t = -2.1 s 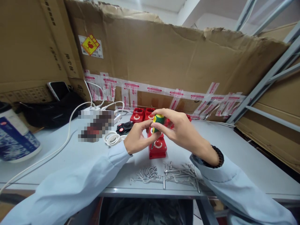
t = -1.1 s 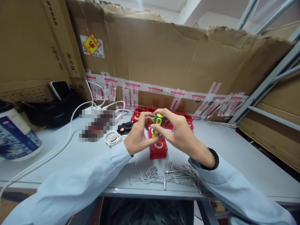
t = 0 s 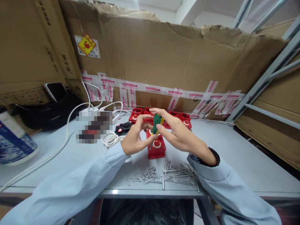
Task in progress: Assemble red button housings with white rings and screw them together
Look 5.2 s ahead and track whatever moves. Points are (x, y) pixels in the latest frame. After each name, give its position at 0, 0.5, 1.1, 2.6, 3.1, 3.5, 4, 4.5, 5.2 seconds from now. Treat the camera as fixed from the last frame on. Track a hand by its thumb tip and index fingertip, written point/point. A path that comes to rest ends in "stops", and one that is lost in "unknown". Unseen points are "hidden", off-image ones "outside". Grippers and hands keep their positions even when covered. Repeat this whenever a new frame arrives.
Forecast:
green and yellow screwdriver: (156, 124) (157, 128) (154, 127) (160, 127) (160, 130) (158, 128) (218, 116) (184, 164) (187, 162)
red button housing with white ring: (156, 145) (156, 145) (156, 145) (157, 145) (157, 146) (157, 146) (151, 141) stops
left hand: (157, 136)/(155, 119) (158, 140)/(160, 128) (158, 138)/(153, 130) (155, 153)/(159, 127) (155, 153)/(159, 126) (155, 154)/(160, 130) (151, 148)/(158, 127) (150, 146)/(160, 127) (149, 149)/(158, 130)
right hand: (159, 126)/(149, 111) (151, 128)/(147, 118) (147, 131)/(149, 117) (154, 125)/(158, 118) (160, 131)/(151, 122) (152, 126)/(155, 119) (208, 116)/(216, 109) (181, 170)/(178, 169) (183, 162)/(181, 166)

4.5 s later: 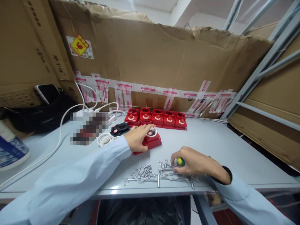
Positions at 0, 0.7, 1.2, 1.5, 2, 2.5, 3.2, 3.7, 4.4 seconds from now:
green and yellow screwdriver: (179, 162) (181, 159) (193, 132) (184, 135) (181, 144) (184, 139) (182, 138) (187, 126) (187, 128)
white cord with metal pin: hidden hidden (176, 143) (173, 137) (172, 144) (178, 145) stops
left hand: (146, 146)/(155, 127) (144, 148)/(154, 129) (151, 145)/(155, 131) (153, 147)/(157, 136) (149, 149)/(155, 131) (148, 149)/(155, 131) (148, 150)/(152, 129) (142, 147)/(151, 126) (145, 148)/(149, 127)
right hand: (176, 168)/(173, 167) (177, 160)/(176, 164) (185, 133)/(183, 134) (182, 137)/(180, 138) (178, 145)/(174, 144) (180, 134)/(183, 130) (178, 133)/(181, 130) (192, 117)/(198, 114) (194, 119)/(199, 117)

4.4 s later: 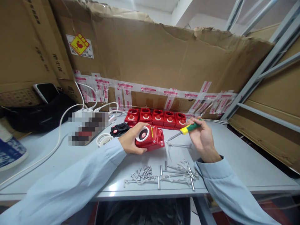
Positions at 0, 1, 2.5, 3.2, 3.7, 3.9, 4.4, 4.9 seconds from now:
green and yellow screwdriver: (188, 129) (182, 132) (187, 130) (180, 136) (177, 136) (177, 137) (172, 142) (173, 140)
red button housing with white ring: (150, 137) (148, 139) (150, 146) (150, 146) (150, 146) (150, 146) (150, 140) (150, 139)
white cord with metal pin: (180, 146) (180, 146) (180, 146) (173, 144) (171, 144) (171, 145) (164, 147) (165, 145)
left hand: (145, 148)/(150, 127) (144, 148)/(150, 128) (165, 148)/(164, 145) (166, 135)/(164, 137) (167, 137)/(163, 138) (166, 138)/(163, 138) (155, 145)/(156, 131) (154, 145)/(156, 132)
right hand: (195, 120)/(200, 118) (189, 124)/(194, 124) (181, 123)/(182, 123) (171, 138)/(168, 139) (167, 137)/(165, 139) (167, 138)/(165, 140) (167, 146)/(164, 147) (166, 143)/(164, 144)

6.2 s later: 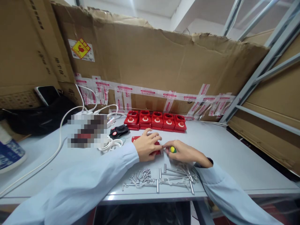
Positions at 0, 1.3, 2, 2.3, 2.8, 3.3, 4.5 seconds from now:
green and yellow screwdriver: (172, 150) (183, 142) (181, 142) stops
right hand: (171, 154)/(164, 153) (185, 138)/(187, 141) (182, 138)/(183, 142) (183, 138)/(183, 142) (182, 138)/(183, 142) (181, 141)/(183, 140) (180, 137)/(185, 141)

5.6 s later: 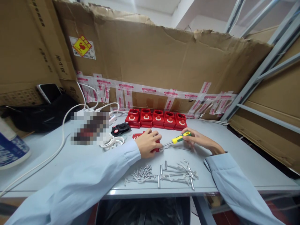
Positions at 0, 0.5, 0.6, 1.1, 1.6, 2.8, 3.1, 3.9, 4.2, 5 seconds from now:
green and yellow screwdriver: (180, 138) (178, 138) (179, 136) (222, 126) (188, 146) (179, 135) (203, 138) (211, 121) (211, 119) (186, 121)
red button housing with white ring: (147, 142) (146, 141) (147, 142) (147, 141) (151, 140) (164, 141) (186, 141) (201, 124) stops
left hand: (155, 151)/(160, 148) (155, 151)/(160, 147) (155, 151)/(160, 147) (153, 150)/(165, 140) (150, 148)/(159, 130) (151, 142)/(161, 125) (140, 140)/(147, 124) (138, 142)/(144, 131) (138, 142)/(144, 131) (136, 143)/(142, 133)
right hand: (182, 137)/(182, 136) (181, 133)/(182, 137) (181, 131)/(182, 134) (211, 122)/(214, 123) (186, 150)/(188, 151) (172, 147)/(171, 132) (194, 146)/(195, 135) (200, 123)/(210, 121) (199, 119)/(209, 117) (176, 124)/(186, 116)

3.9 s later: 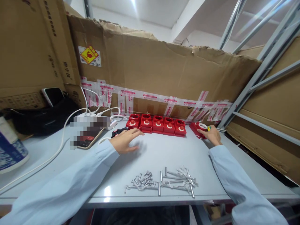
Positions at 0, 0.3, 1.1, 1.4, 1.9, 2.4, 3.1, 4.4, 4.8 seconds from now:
green and yellow screwdriver: (209, 128) (209, 126) (185, 127) (184, 127) (188, 124) (204, 131) (203, 132) (188, 129) (186, 123)
right hand: (198, 129)/(207, 128) (197, 126)/(206, 124) (175, 130)/(184, 123) (175, 131)/(183, 124) (182, 125)/(187, 120) (199, 136)/(201, 125) (201, 137)/(201, 125) (183, 132)/(184, 127) (180, 129)/(182, 120)

